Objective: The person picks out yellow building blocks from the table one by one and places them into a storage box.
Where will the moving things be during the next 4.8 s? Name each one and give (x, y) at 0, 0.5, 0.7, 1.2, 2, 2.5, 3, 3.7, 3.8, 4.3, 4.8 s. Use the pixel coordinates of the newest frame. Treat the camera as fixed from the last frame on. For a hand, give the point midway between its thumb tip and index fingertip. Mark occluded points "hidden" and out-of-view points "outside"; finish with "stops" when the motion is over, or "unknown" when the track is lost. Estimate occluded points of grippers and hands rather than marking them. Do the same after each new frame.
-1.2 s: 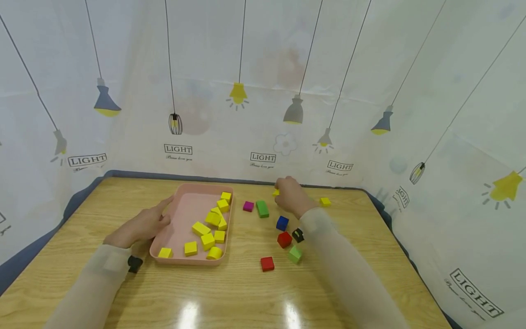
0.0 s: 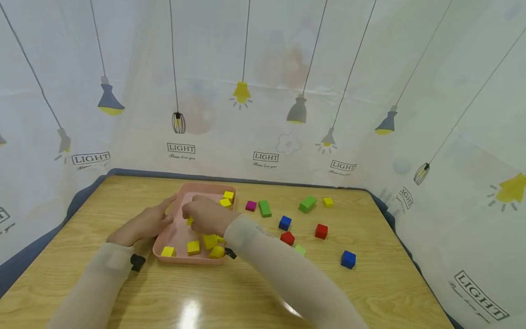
yellow rectangular block: (190, 220) (175, 240) stops
small yellow block: (328, 202) (328, 202) (328, 202) (328, 202) hidden hidden hidden hidden hidden (302, 196) (271, 195)
right hand: (193, 221) (196, 219) (209, 213) (249, 200) (309, 193) (316, 199) (319, 206) (316, 204) (316, 202) (301, 196) (272, 196)

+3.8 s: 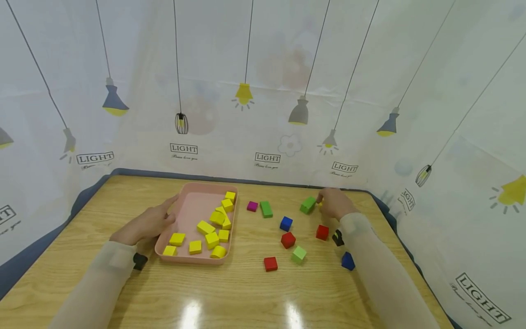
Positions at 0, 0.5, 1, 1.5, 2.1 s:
small yellow block: hidden (303, 196) (272, 195) (241, 201) (203, 215)
right hand: (317, 203) (302, 197) (273, 197) (244, 201) (204, 217)

